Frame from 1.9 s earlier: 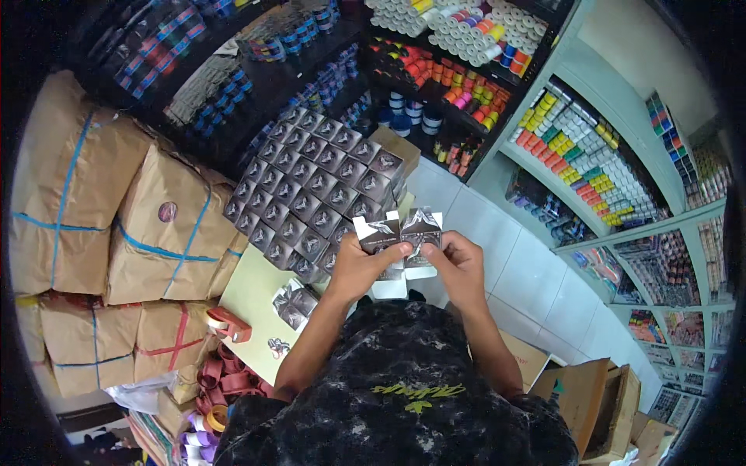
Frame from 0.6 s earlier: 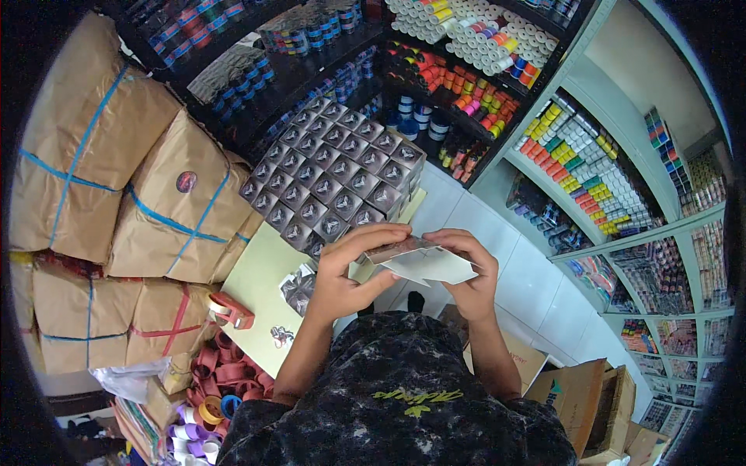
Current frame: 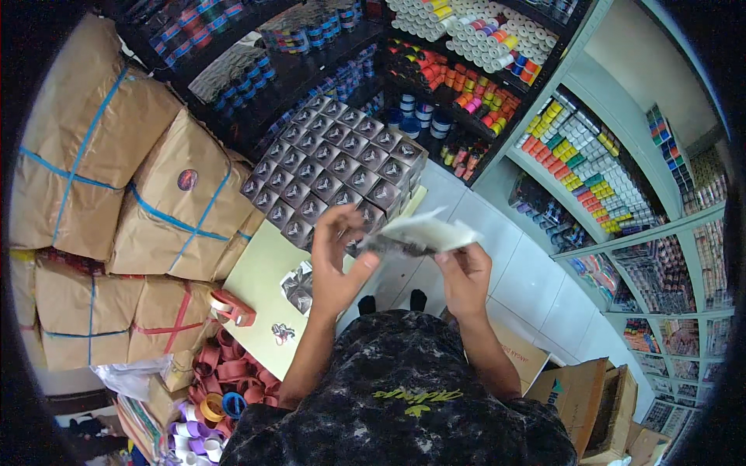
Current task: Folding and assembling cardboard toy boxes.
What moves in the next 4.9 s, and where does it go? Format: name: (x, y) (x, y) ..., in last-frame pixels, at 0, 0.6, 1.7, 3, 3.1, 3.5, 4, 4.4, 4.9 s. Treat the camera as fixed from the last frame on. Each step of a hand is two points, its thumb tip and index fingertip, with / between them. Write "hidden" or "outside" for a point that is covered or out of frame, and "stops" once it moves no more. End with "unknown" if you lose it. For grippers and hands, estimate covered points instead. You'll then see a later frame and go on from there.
dark printed cardboard toy box: (420, 236) (415, 225) (407, 236) (393, 217) (397, 213) (379, 210) (373, 209) (381, 210) (373, 237)
left hand: (375, 252)/(355, 216) (392, 253)/(403, 247) (396, 258)/(396, 249) (355, 264)/(349, 255) (343, 270)/(334, 260) (294, 295)/(291, 286) (274, 314)/(272, 314) (277, 275)/(278, 273) (379, 268)/(345, 209)
right hand: (438, 252)/(438, 234) (437, 247)/(433, 231) (422, 269)/(425, 244) (416, 242)/(410, 245) (418, 238)/(410, 239) (403, 231)/(396, 226) (396, 230)/(389, 225) (402, 232)/(396, 230) (396, 261)/(396, 253)

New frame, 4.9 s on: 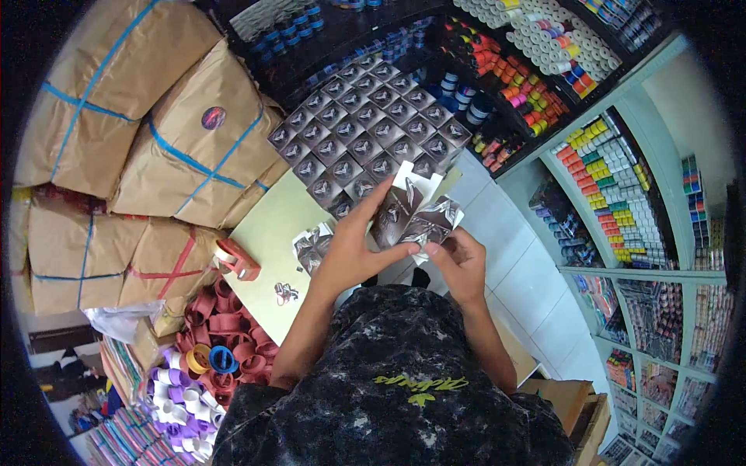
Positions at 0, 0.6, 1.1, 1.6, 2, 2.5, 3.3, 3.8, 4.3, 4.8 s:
dark printed cardboard toy box: (413, 214) (432, 222) (466, 243) (474, 233) (479, 223) (472, 230) (444, 256) (443, 274) (457, 280) (453, 281)
left hand: (414, 249)/(389, 179) (427, 232)/(425, 202) (453, 275)/(455, 214) (467, 258)/(462, 204) (469, 255)/(470, 197) (463, 264)/(473, 205) (437, 296)/(443, 228) (435, 297)/(447, 247) (444, 298)/(465, 262) (443, 298)/(462, 257)
right hand: (430, 245)/(431, 235) (445, 274)/(461, 239) (485, 261)/(514, 226) (488, 261)/(497, 246) (502, 252)/(506, 234) (488, 259)/(489, 250) (484, 261)/(491, 239) (482, 269)/(490, 263) (475, 277)/(485, 269) (476, 275)/(481, 271)

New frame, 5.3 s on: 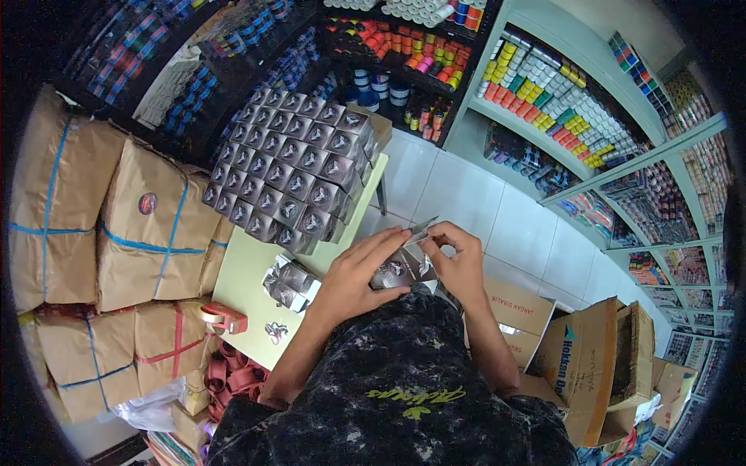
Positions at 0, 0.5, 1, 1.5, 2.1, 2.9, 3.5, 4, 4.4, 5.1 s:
dark printed cardboard toy box: (403, 262) (401, 256) (401, 257) (402, 259) (406, 267) (401, 261) (400, 257) (402, 263) (399, 265) (376, 212)
left hand: (403, 286)/(403, 232) (397, 277)/(401, 227) (393, 277)/(406, 228) (400, 278)/(402, 240) (401, 283)/(410, 250) (404, 275)/(404, 237) (403, 286)/(390, 227) (397, 295)/(401, 238) (402, 297)/(398, 238) (379, 226)/(368, 201)
right hand: (422, 240)/(425, 235) (424, 254)/(411, 254) (421, 261)/(409, 256) (428, 254)/(412, 249) (417, 266)/(416, 264) (415, 258)/(415, 260) (437, 241)/(437, 227) (425, 252)/(432, 226) (424, 254)/(422, 243) (443, 229)/(445, 202)

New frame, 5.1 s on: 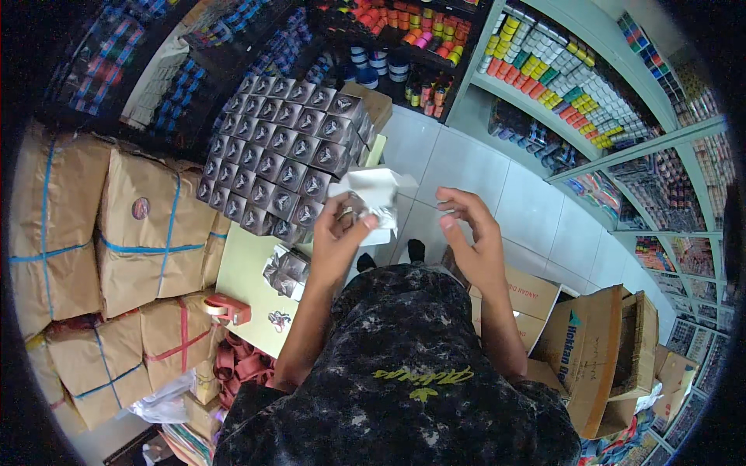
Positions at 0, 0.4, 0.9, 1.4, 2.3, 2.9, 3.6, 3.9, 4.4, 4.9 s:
dark printed cardboard toy box: (371, 204) (378, 212) (371, 216) (370, 205) (371, 191) (378, 198) (380, 214) (372, 217) (363, 227) (353, 231)
left hand: (373, 219)/(362, 192) (367, 215)/(376, 203) (360, 204)/(385, 204) (363, 191)/(384, 194) (353, 174)/(390, 181) (361, 185)/(386, 189) (362, 208)/(379, 210) (355, 213)/(376, 212) (336, 215)/(365, 210) (329, 223)/(351, 217)
right hand: (441, 222)/(443, 193) (412, 240)/(411, 213) (402, 233)/(402, 222) (402, 213)/(400, 201) (376, 239)/(378, 216) (375, 237)/(382, 230) (377, 249)/(385, 241) (383, 253)/(389, 244) (411, 233)/(414, 209) (400, 232)/(399, 212)

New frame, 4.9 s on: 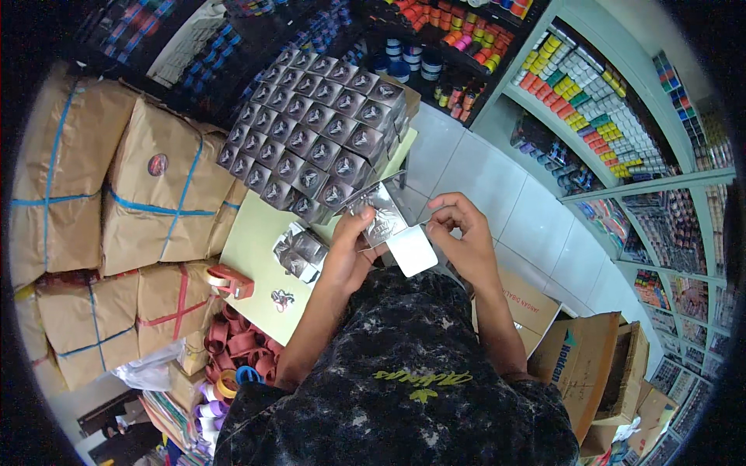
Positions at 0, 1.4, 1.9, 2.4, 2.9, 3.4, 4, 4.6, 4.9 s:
dark printed cardboard toy box: (382, 219) (228, 299) (238, 280) (292, 237) (339, 223) (387, 208) (405, 250) (403, 257) (396, 254)
left hand: (359, 207)/(380, 205) (212, 307)/(220, 291) (219, 287)/(228, 272) (259, 236)/(295, 221) (312, 216)/(357, 216) (305, 210)/(343, 233) (386, 226)/(385, 200) (382, 230)/(387, 219) (381, 228)/(381, 214)
right hand: (429, 226)/(430, 206) (292, 270)/(289, 267) (289, 260)/(281, 261) (329, 234)/(323, 224) (364, 228)/(369, 203) (421, 193)/(423, 182) (405, 219)/(403, 204) (410, 222)/(406, 217) (407, 227)/(402, 219)

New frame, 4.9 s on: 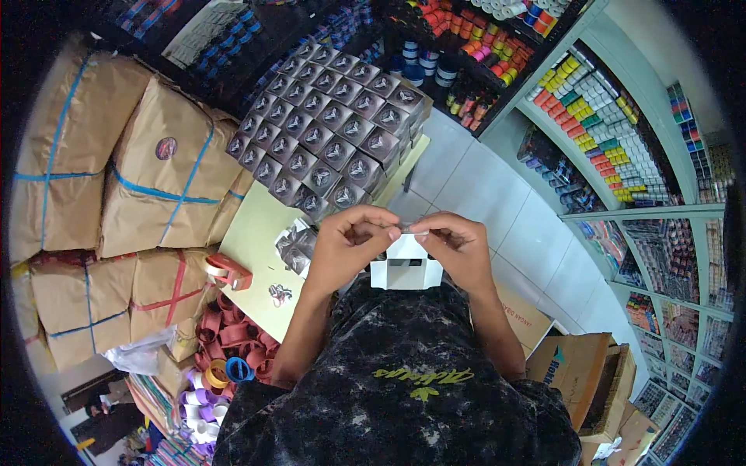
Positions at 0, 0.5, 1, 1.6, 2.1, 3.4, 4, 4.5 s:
dark printed cardboard toy box: (406, 262) (400, 265) (399, 257) (387, 216) (377, 224) (397, 218) (392, 249) (396, 238)
left hand: (393, 234)/(394, 221) (391, 235)/(390, 223) (375, 217)/(379, 216) (352, 215)/(356, 194) (366, 231)/(355, 197) (387, 255)/(367, 201) (389, 282)/(381, 224) (358, 242)/(352, 201)
right hand: (419, 236)/(414, 228) (412, 236)/(409, 217) (411, 235)/(413, 202) (428, 243)/(432, 236) (434, 251)/(416, 229) (401, 256)/(423, 192) (405, 269)/(406, 223) (416, 253)/(421, 213)

